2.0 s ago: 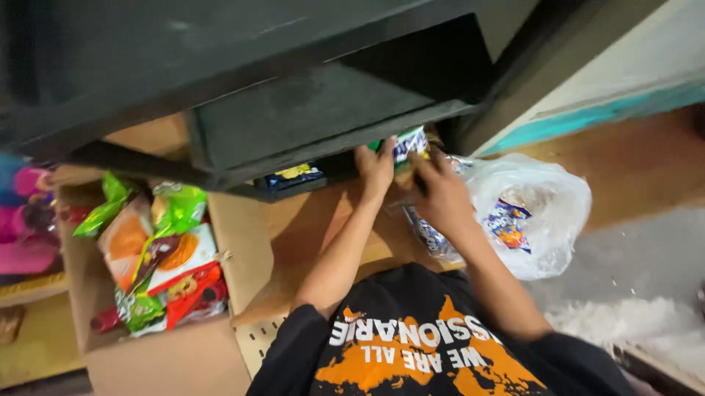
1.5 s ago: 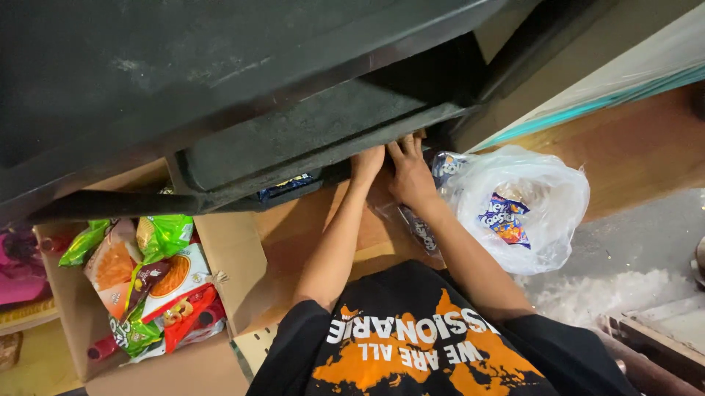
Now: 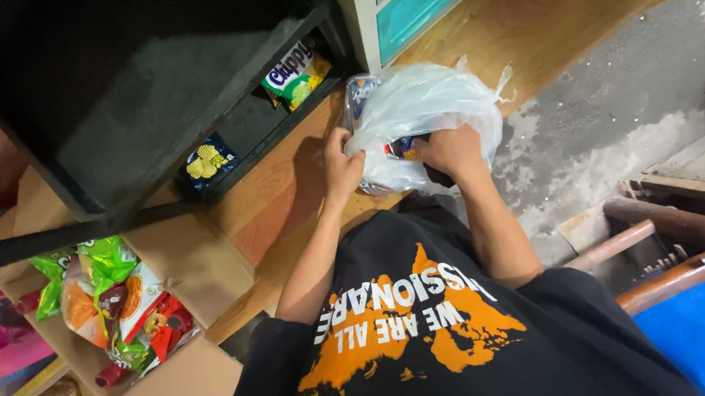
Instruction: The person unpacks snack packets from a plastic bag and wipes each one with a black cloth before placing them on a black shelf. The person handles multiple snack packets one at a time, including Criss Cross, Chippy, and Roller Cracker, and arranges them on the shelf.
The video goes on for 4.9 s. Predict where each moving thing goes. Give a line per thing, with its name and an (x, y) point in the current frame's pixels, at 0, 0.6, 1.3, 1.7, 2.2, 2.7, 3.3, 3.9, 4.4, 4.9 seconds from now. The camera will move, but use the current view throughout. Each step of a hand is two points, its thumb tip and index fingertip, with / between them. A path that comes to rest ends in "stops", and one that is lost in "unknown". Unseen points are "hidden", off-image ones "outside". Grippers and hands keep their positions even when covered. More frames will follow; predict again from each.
black cloth: (438, 174) (476, 152) (265, 179) (208, 240) (188, 253) (204, 276) (214, 278) (235, 259) (249, 237) (251, 214)
blue Roller Coaster packet: (405, 148) (424, 134) (276, 213) (211, 251) (228, 268) (229, 263) (197, 228) (198, 241) (231, 244) (233, 248)
white plastic bag: (424, 121) (429, 122) (442, 125) stops
left hand: (360, 151)/(351, 140) (365, 141)/(351, 122) (291, 217)/(270, 191) (229, 247)/(205, 234) (234, 266)/(197, 244) (245, 261)/(208, 238) (202, 243)/(199, 233) (188, 252)/(196, 240) (217, 247)/(221, 235) (220, 244)/(227, 233)
right hand: (420, 142)/(438, 136) (445, 153)/(451, 137) (238, 180)/(238, 157) (222, 264)/(181, 233) (190, 267)/(153, 251) (203, 283)/(167, 266) (229, 298)/(193, 270) (247, 267)/(214, 242) (250, 245)/(228, 228) (251, 227)/(226, 202)

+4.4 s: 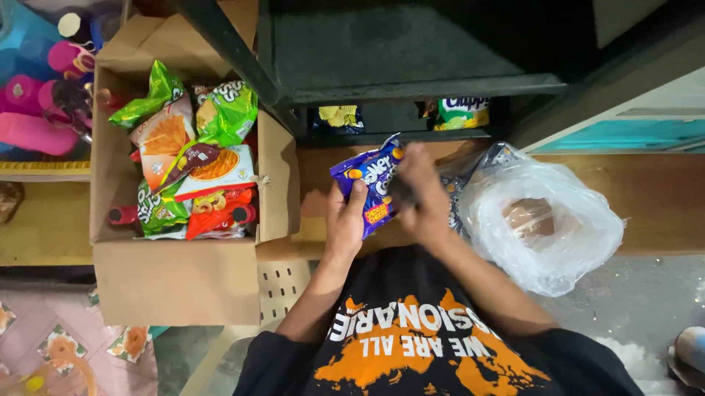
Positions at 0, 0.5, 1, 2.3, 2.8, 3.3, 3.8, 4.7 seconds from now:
black cloth: (401, 190) (414, 175) (443, 175) (479, 125) hidden hidden hidden hidden
green and yellow Chippy packet: (463, 113) (463, 113) (463, 113) (463, 113) hidden hidden hidden (390, 123)
blue Roller Coaster packet: (372, 185) (376, 189) (390, 185) (429, 140) (442, 133) (437, 137) (407, 140) (374, 145)
left hand: (365, 179)/(368, 173) (374, 179)/(377, 174) (377, 178)/(382, 170) (439, 145)/(418, 133) (442, 110)/(433, 107) (432, 122)/(425, 111) (406, 119)/(396, 115) (363, 132)/(358, 133)
right hand: (393, 197)/(392, 171) (400, 184)/(408, 152) (442, 157)/(436, 149) (457, 124)/(475, 122) (453, 105)/(462, 122) (454, 102)/(461, 103) (426, 108)/(431, 101) (392, 92)/(400, 84)

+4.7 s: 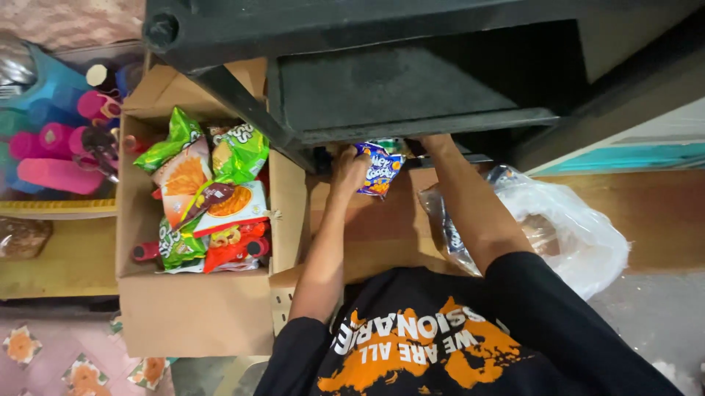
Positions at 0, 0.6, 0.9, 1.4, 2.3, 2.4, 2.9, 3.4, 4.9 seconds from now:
black cloth: hidden hidden (449, 158) (506, 203) (540, 257) (520, 260) (482, 253) (507, 284) (459, 192)
green and yellow Chippy packet: (392, 146) (373, 140) (396, 141) stops
blue Roller Coaster packet: (378, 169) (374, 172) (392, 188) (462, 134) (452, 133) stops
blue Roller Coaster packet: (455, 239) (455, 239) (455, 239) (455, 239) hidden hidden hidden hidden (402, 195)
white plastic bag: (556, 234) (556, 234) (556, 234) (556, 234) (548, 226) (540, 228) (510, 226) (519, 225) (552, 248)
left hand: (366, 157)/(362, 157) (363, 153)/(362, 149) (385, 178)/(381, 171) (445, 117)/(443, 122) (505, 230)/(499, 196) (494, 227)/(491, 193) (456, 221)/(446, 191) (452, 209)/(453, 190) (388, 177)/(381, 153)
right hand: (393, 118)/(401, 109) (385, 137)/(394, 128) (450, 162)/(457, 130) (514, 193)/(534, 181) (549, 239)/(551, 232) (521, 237)/(530, 227) (473, 234)/(478, 224) (502, 259)/(496, 245) (455, 177)/(458, 146)

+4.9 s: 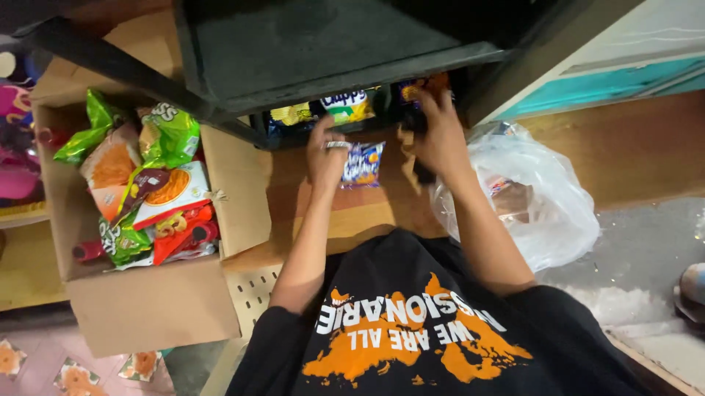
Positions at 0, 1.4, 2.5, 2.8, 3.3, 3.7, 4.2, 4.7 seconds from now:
black cloth: (421, 154) (403, 163) (344, 185) (373, 171) (388, 163) (387, 163) (384, 161) (400, 165)
blue Roller Coaster packet: (360, 165) (359, 169) (336, 196) (344, 197) (346, 192) (338, 187) (312, 167) (314, 169)
left hand: (345, 146)/(335, 120) (370, 185)/(352, 161) (344, 203)/(338, 162) (352, 208)/(339, 169) (353, 201)/(338, 172) (348, 195)/(331, 169) (312, 171)/(301, 154) (311, 169)/(299, 149)
right hand: (415, 138)/(415, 104) (402, 140)/(413, 121) (345, 184)/(351, 174) (366, 163)/(374, 157) (378, 154)/(391, 144) (375, 154)/(391, 143) (380, 166)/(393, 157) (398, 146)/(418, 137)

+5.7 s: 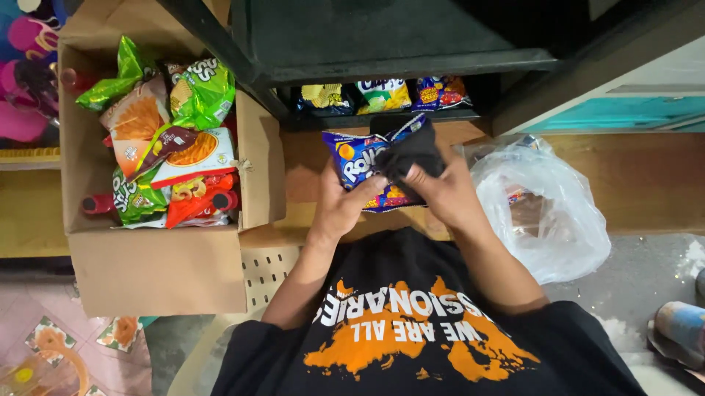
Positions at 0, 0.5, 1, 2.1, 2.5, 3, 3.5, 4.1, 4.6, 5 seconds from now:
black cloth: (412, 157) (423, 130) (448, 130) (397, 167) (388, 165) (436, 144) (454, 112) (385, 170) (388, 169) (383, 161)
blue Roller Coaster packet: (372, 168) (384, 175) (394, 176) (392, 122) (399, 117) (382, 151) (372, 128) (367, 104) (371, 109) (378, 108)
left hand: (387, 181)/(369, 147) (391, 187)/(374, 156) (398, 189)/(379, 155) (366, 129)/(386, 123) (369, 125)/(390, 112) (325, 123)/(358, 105) (387, 135)/(368, 116) (359, 119)/(352, 106) (371, 123)/(363, 110) (363, 127)/(361, 114)
right hand: (399, 167)/(408, 151) (411, 139)/(423, 140) (429, 138)/(444, 125) (418, 182)/(419, 142) (392, 171)/(394, 123) (422, 171)/(424, 149) (438, 146)/(445, 138) (396, 197)/(411, 181) (390, 189)/(405, 172) (385, 201)/(386, 164)

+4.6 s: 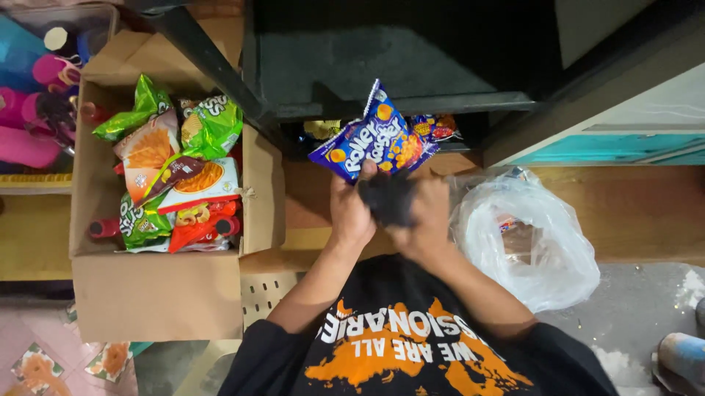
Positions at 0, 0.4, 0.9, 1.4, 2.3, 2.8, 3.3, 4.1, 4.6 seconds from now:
black cloth: (388, 198) (384, 190) (375, 205) (377, 190) (354, 187) (444, 149) (364, 208) (373, 197) (382, 175)
blue Roller Coaster packet: (372, 143) (379, 142) (371, 143) (372, 140) (393, 156) (388, 171) (352, 212) (356, 227) (368, 218)
left hand: (373, 156)/(366, 143) (365, 159)/(364, 146) (359, 149)/(359, 140) (367, 168)/(359, 146) (371, 190)/(369, 160) (375, 180)/(348, 154) (348, 182)/(350, 154) (347, 169)/(368, 171) (354, 166)/(376, 158)
right hand: (390, 216)/(404, 201) (386, 227)/(386, 193) (369, 243)/(376, 206) (375, 199)/(393, 159) (369, 213)/(354, 193) (421, 164)/(451, 120) (380, 238)/(365, 220) (388, 224)/(384, 197) (390, 203)/(384, 180)

